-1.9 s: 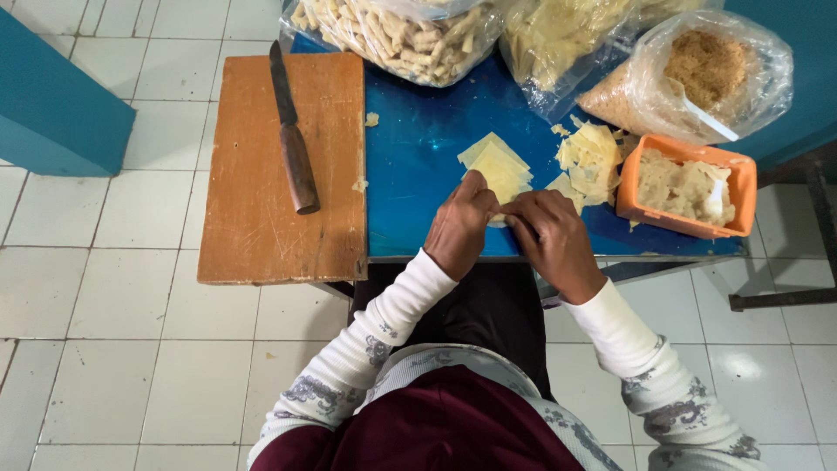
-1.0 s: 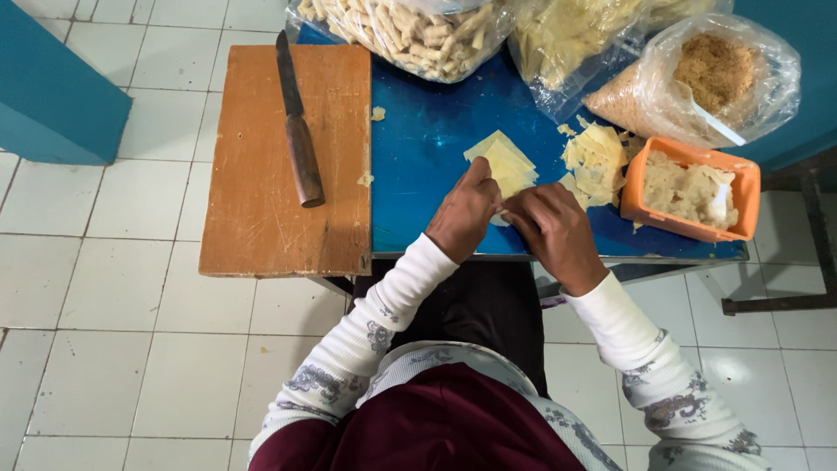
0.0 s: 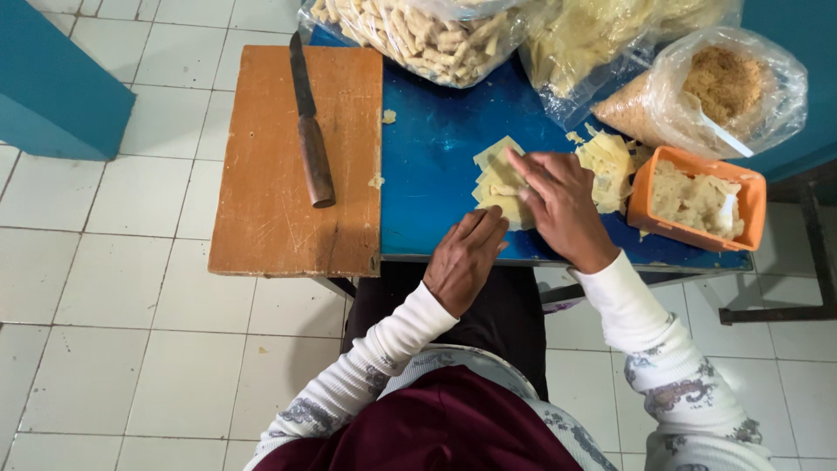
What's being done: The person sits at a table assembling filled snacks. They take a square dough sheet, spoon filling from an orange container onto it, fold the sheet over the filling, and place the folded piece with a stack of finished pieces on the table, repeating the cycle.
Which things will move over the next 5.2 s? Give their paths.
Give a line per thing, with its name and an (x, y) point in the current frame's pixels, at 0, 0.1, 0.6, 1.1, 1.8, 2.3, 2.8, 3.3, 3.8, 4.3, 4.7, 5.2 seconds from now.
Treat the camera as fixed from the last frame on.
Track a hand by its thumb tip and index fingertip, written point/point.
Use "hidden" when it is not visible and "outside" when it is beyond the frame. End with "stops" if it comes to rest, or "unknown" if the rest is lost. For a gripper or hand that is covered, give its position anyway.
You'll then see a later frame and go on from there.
white plastic spoon: (715, 128) (715, 128) (715, 128) (715, 128) (709, 120) (634, 152) (534, 211) (531, 213) (710, 108) (707, 120) stops
thin yellow dough sheet: (505, 188) (505, 187) (551, 78) hidden hidden hidden hidden hidden hidden hidden hidden hidden
left hand: (504, 249)/(505, 222) (505, 248)/(505, 222) (506, 243)/(508, 222) (501, 243)/(510, 219) (500, 241)/(508, 220) (481, 214)/(469, 201) (482, 210)/(477, 206) (480, 204)/(480, 207) (486, 200)/(483, 208) (499, 222)/(493, 201) (500, 229)/(503, 198) (506, 236)/(503, 205)
right hand: (525, 195)/(504, 151) (512, 197)/(501, 155) (572, 81)/(566, 53) (738, 89)/(725, 88) (743, 138)/(740, 133) (673, 178)/(662, 166) (565, 223)/(567, 217) (569, 229)/(567, 222) (746, 148)/(736, 157) (546, 219)/(551, 207) (540, 213)/(544, 207) (526, 217)/(525, 211)

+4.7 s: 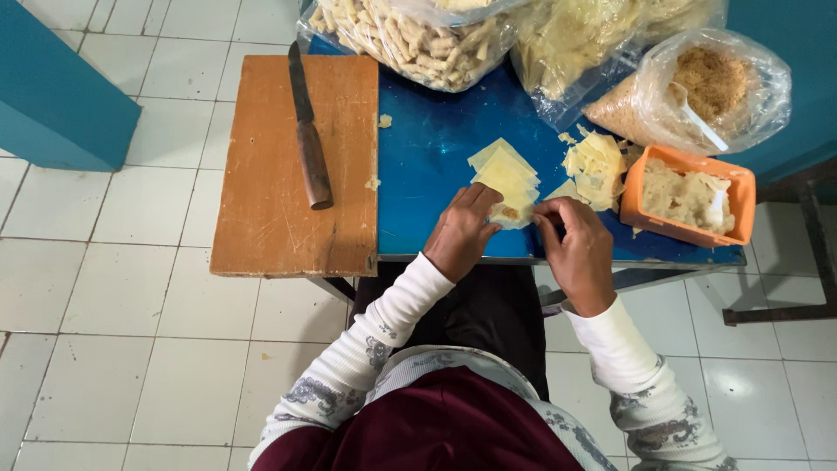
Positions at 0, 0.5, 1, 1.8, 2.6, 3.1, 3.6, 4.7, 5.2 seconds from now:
white plastic spoon: (697, 119) (697, 119) (697, 119) (697, 119) (697, 119) (697, 119) hidden (713, 113) (586, 161)
thin yellow dough sheet: (510, 201) (507, 203) (507, 195) (509, 194) (503, 181) (506, 171) hidden hidden hidden
left hand: (498, 230)/(500, 199) (504, 237)/(500, 207) (494, 198)/(493, 198) (506, 208)/(500, 201) (500, 233)/(503, 209) (505, 238)/(505, 208) (512, 245)/(515, 213) (508, 244)/(511, 213) (477, 212)/(465, 197)
right hand: (536, 214)/(540, 208) (523, 218)/(522, 212) (520, 201)/(520, 195) (511, 210)/(517, 203) (536, 197)/(511, 164) (515, 172)/(510, 133) unknown

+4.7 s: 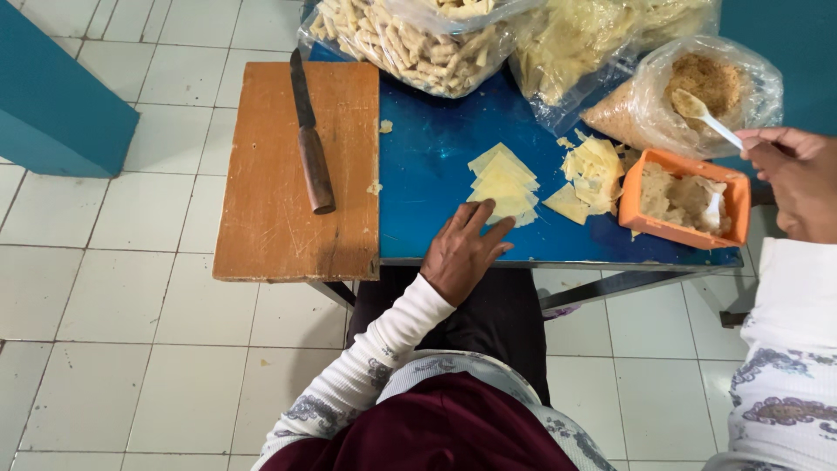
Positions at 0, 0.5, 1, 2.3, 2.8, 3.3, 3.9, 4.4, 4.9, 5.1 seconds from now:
white plastic spoon: (708, 118) (583, 165) (718, 113) (522, 212) (528, 211) (711, 109) (690, 121) stops
left hand: (508, 248)/(510, 217) (477, 216)/(464, 202) (480, 211)/(470, 199) (477, 206)/(478, 185) (484, 204)/(480, 186) (491, 226)/(487, 192) (487, 209)/(486, 189) (485, 207)/(489, 189) (496, 218)/(491, 203) (491, 197)/(490, 195)
right hand: (741, 134)/(731, 127) (633, 187)/(621, 177) (755, 141)/(747, 136) (563, 222)/(557, 214) (573, 225)/(566, 217) (750, 145)/(739, 143) (533, 221)/(537, 209) (517, 223)/(514, 205) (513, 201)/(513, 197) (510, 199)/(511, 192)

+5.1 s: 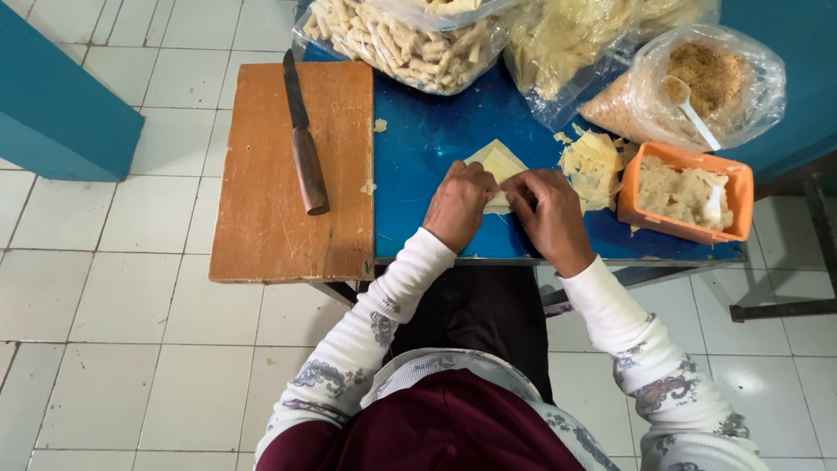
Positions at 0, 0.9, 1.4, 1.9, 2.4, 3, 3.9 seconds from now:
thin yellow dough sheet: (500, 187) (502, 184) (494, 173) (493, 168) outside hidden hidden
left hand: (490, 194)/(490, 192) (493, 194)/(488, 192) (481, 221)/(491, 197) (493, 228)/(496, 201) (493, 225)/(497, 200) (494, 229)/(503, 206) (478, 202)/(459, 188)
right hand: (509, 196)/(511, 188) (505, 203)/(505, 194) (514, 189)/(499, 160) (500, 175)/(491, 132) outside (714, 128)/(720, 130) (744, 134)/(738, 124)

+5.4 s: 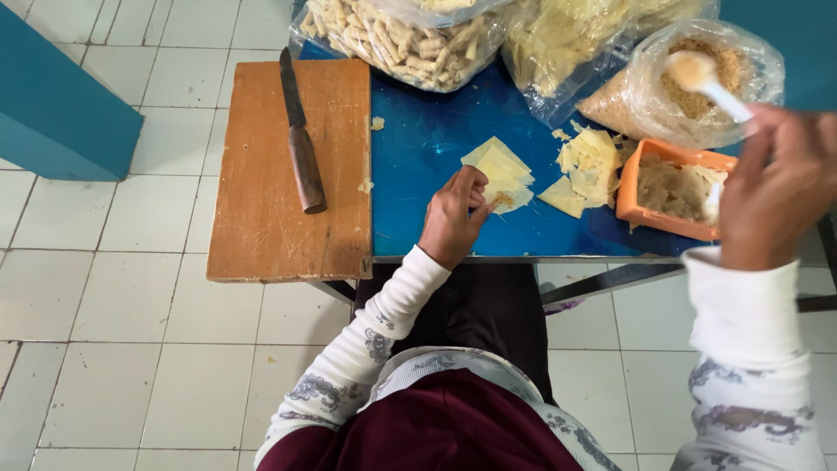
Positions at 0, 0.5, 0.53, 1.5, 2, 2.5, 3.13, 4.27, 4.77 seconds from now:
white plastic spoon: (713, 89) (692, 115) (692, 115) (692, 115) (692, 115) (692, 115) (692, 115) hidden (687, 106)
thin yellow dough sheet: (502, 184) (502, 184) (502, 185) (500, 182) (497, 188) (497, 183) (490, 168) hidden hidden
left hand: (490, 205)/(481, 184) (485, 203)/(487, 184) (485, 202)/(486, 184) (487, 192)/(487, 189) (490, 206)/(487, 195) (489, 188)/(486, 188) (468, 191)/(474, 170) (487, 163)/(467, 142) (517, 149)/(510, 142)
right hand: (754, 144)/(739, 140) (562, 216)/(539, 207) (555, 221)/(533, 210) (508, 188)/(506, 182) (502, 205)/(504, 195) (508, 198)/(503, 189) (514, 178)/(493, 150) outside (702, 127)/(707, 125)

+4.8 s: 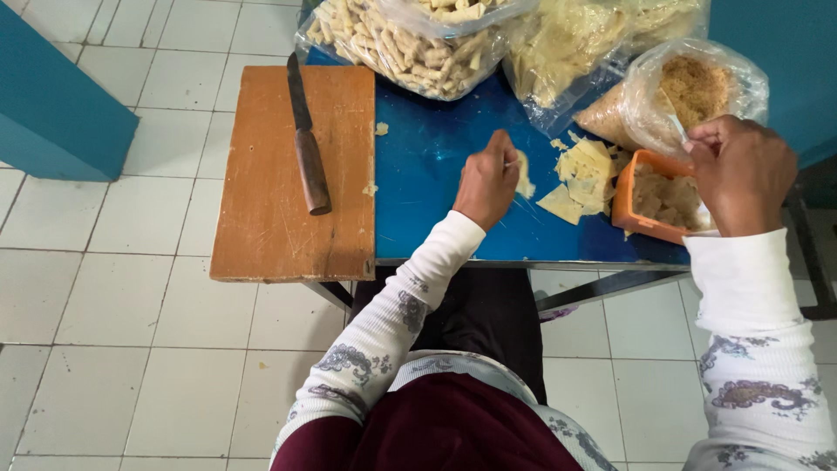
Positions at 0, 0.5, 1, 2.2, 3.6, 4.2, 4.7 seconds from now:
white plastic spoon: (677, 120) (679, 121) (692, 127) (698, 117) (526, 209) (683, 125) (686, 128)
thin yellow dough sheets: (521, 174) (497, 214) (491, 217) stops
left hand: (514, 158)/(508, 151) (472, 213)/(477, 190) (468, 224)/(462, 183) (462, 232)/(459, 200) (473, 230)/(473, 197) (474, 235)/(474, 226) (480, 247)/(479, 218)
right hand: (691, 141)/(695, 139) (707, 144)/(705, 140) (719, 143)/(717, 130) (734, 143)/(731, 134) (566, 219)/(565, 212) (713, 127)/(701, 118) (519, 234)/(526, 225)

